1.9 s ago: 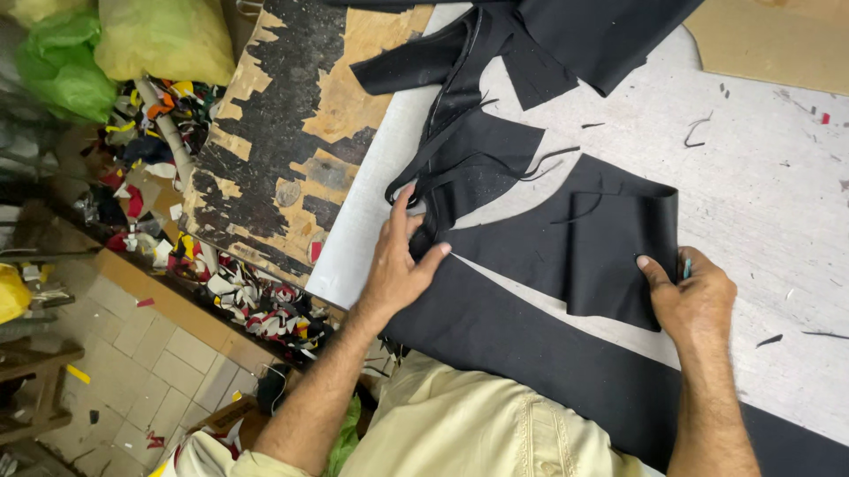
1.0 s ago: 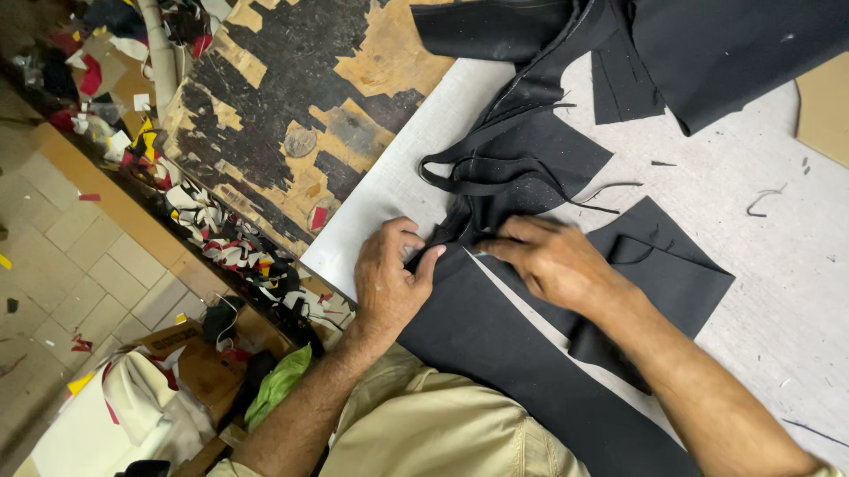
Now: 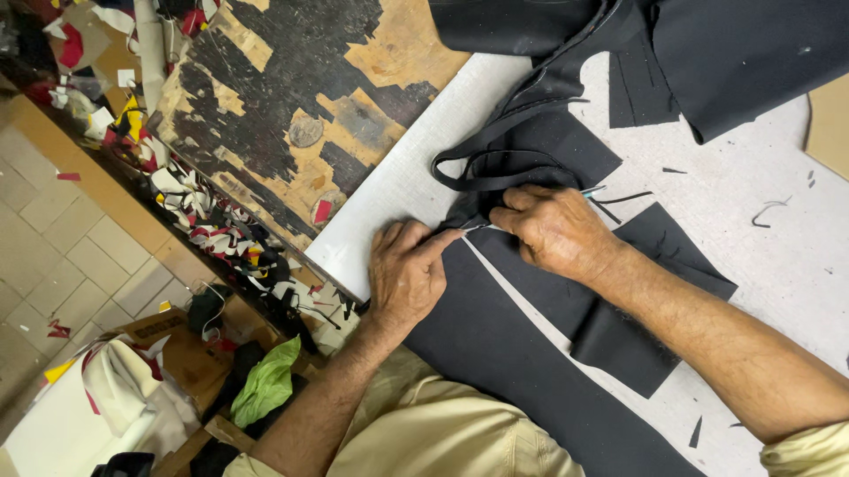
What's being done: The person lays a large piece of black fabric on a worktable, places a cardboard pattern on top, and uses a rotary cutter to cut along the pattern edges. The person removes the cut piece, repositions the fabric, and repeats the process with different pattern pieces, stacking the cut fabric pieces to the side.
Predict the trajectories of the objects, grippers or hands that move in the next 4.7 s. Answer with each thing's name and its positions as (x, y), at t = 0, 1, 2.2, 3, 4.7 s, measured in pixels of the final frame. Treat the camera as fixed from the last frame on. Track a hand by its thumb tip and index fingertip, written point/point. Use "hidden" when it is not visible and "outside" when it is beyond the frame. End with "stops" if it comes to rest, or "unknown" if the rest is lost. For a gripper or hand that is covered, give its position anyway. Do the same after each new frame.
large black fabric panel: (517, 364) (557, 395) (519, 364) (583, 427) (531, 387)
folded black fabric offcut: (630, 318) (726, 313) (797, 40) stops
ragged black fabric scrap with loops: (537, 106) (537, 106) (537, 106) (586, 310) hidden
teal utility knife: (584, 193) (840, 373) (487, 249) (684, 430) outside
left hand: (434, 242)/(451, 229) (445, 238)/(451, 214) (415, 252)/(408, 218) (593, 364)/(548, 292) unknown
right hand: (526, 233)/(495, 214) (814, 354)/(838, 332) (514, 280)/(491, 249) (632, 438)/(638, 415) outside

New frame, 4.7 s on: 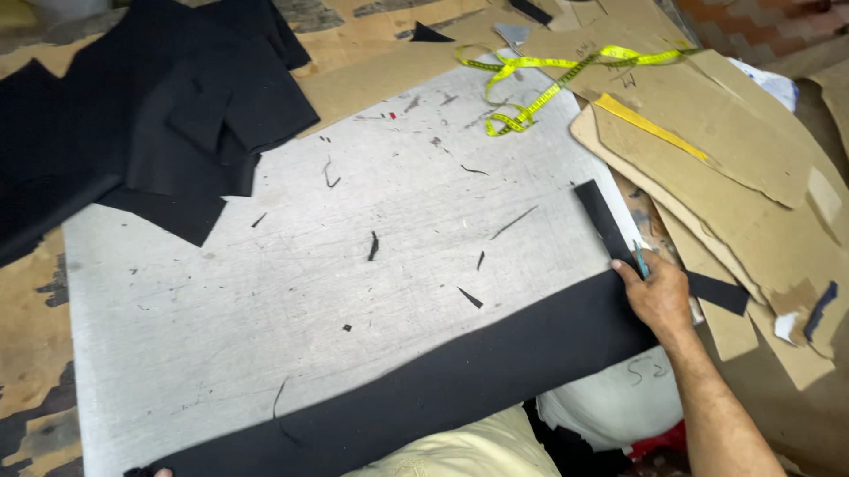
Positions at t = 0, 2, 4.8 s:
large black fabric panel: (424, 391) (363, 392) (429, 314)
teal utility knife: (641, 261) (586, 240) (622, 296)
small black fabric rectangle: (601, 219) (695, 287) (695, 287)
right hand: (612, 262)/(628, 256) (607, 242)/(591, 235) (602, 290)/(614, 301)

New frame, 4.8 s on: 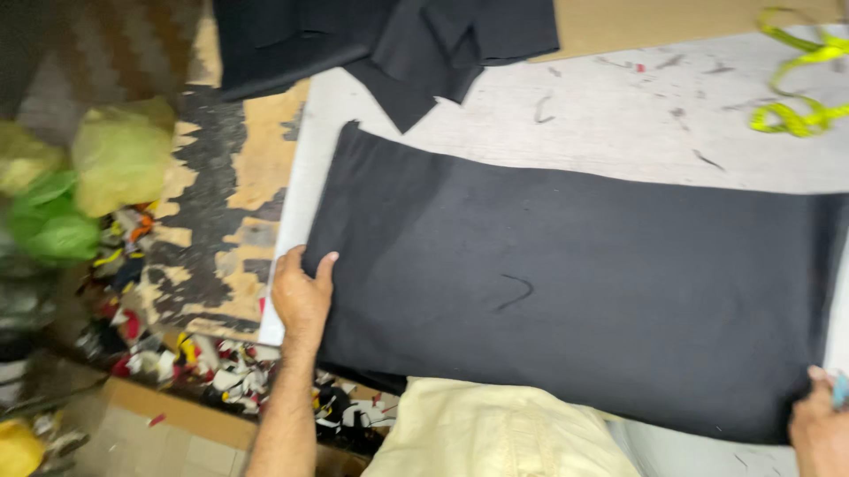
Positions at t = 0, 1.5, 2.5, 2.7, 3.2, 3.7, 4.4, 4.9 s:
large black fabric panel: (570, 291) (521, 316) (521, 299) (506, 320) stops
teal utility knife: (840, 388) (826, 301) outside stops
long curved cardboard pattern: (663, 24) (663, 24) (663, 24) (663, 24) (633, 137) (535, 120) (512, 280) (545, 279)
left hand: (336, 247)/(303, 238) (310, 192)/(298, 208) (335, 226)/(316, 217) (424, 280)/(386, 235) (429, 276)/(391, 232) (397, 261)/(366, 225) (346, 259)/(321, 214) (350, 275)/(346, 216)
right hand: (805, 367)/(814, 387) (812, 286)/(820, 315) (518, 157)/(557, 110) outside/(644, 31) (651, 144)/(646, 134) (661, 307)/(638, 243) (694, 359)/(753, 298) (767, 304)/(778, 290)

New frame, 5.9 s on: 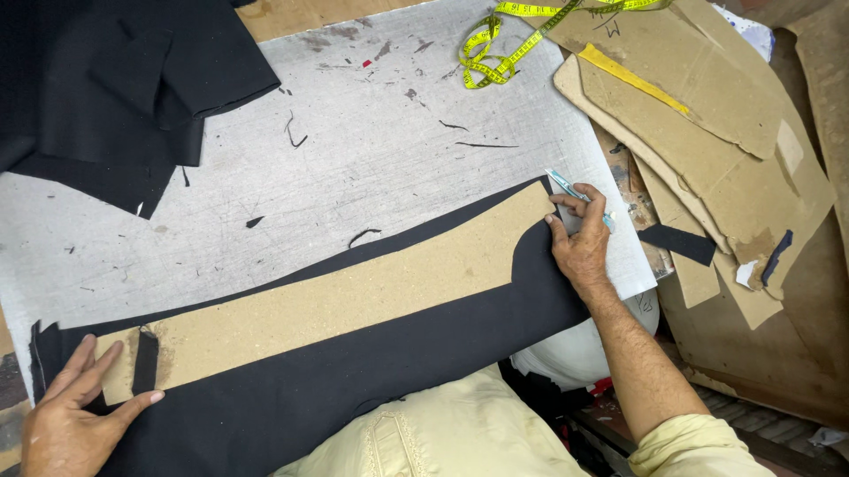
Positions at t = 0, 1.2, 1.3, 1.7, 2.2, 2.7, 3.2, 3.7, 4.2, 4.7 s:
teal utility knife: (578, 196) hidden hidden (164, 321) (262, 286) (478, 230) (635, 138) (372, 238) (205, 194) (386, 246)
long thin black fabric strip: hidden hidden hidden hidden hidden hidden (285, 296) (369, 249) (254, 209) (102, 231)
left hand: (159, 397)/(123, 349) (238, 345)/(137, 338) (244, 341)/(136, 337) (228, 331)/(109, 340) (253, 340)/(121, 344) (243, 357)/(111, 371) (227, 364)/(104, 377) (246, 342)/(112, 345) (252, 334)/(129, 336) (250, 351)/(154, 310)

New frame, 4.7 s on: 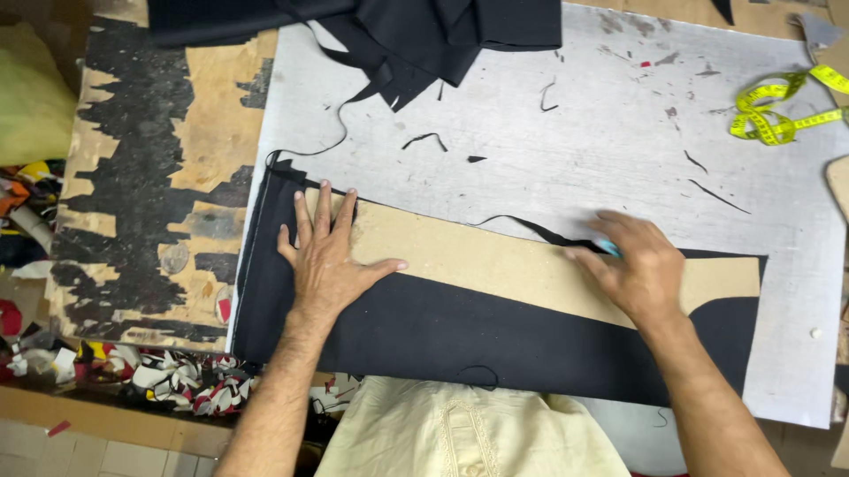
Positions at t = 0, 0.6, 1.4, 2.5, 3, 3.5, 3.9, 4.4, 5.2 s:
teal utility knife: (606, 246) (644, 312) (766, 387) (704, 341) (723, 322) (661, 345) (654, 388) (716, 358) (390, 282)
left hand: (405, 270)/(352, 193) (388, 286)/(354, 208) (512, 283)/(524, 264) (652, 297)/(718, 283) (637, 309)/(737, 295) (647, 313)/(741, 298) (655, 305)/(735, 294) (505, 263)/(520, 259) (331, 211)/(384, 218)
right hand: (566, 250)/(592, 221) (596, 336)/(638, 272) (759, 359)/(758, 339) (727, 320)/(745, 315) (739, 310)/(761, 313) (684, 321)/(703, 315) (651, 375)/(664, 357) (706, 367)/(720, 340) (335, 271)/(315, 250)

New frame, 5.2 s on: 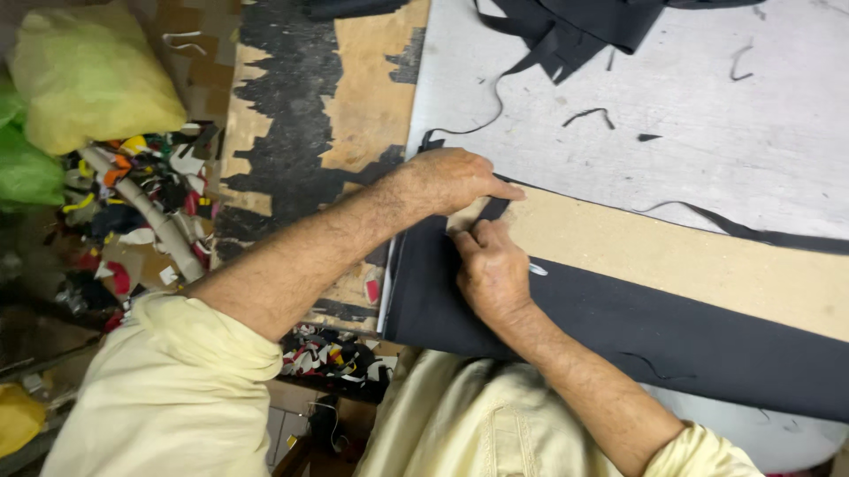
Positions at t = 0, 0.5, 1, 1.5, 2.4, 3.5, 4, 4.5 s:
teal utility knife: (535, 268) (525, 271) (764, 338) outside (846, 318) hidden (549, 251) hidden
long curved cardboard pattern: (690, 262) (690, 262) (690, 262) (690, 262) (684, 260) (651, 249) (631, 234) (631, 234)
left hand: (460, 189)/(516, 198) (468, 198)/(525, 206) (450, 214)/(510, 212) (613, 259)/(709, 277) (466, 247)/(450, 220) (456, 242)/(427, 214) (415, 202)/(435, 178) (426, 194)/(438, 187)
right hand: (472, 253)/(455, 231) (459, 264)/(450, 237) (687, 313)/(668, 296) outside (790, 280)/(834, 269) (807, 261)/(823, 252) (560, 265)/(545, 243) (430, 228)/(412, 216)

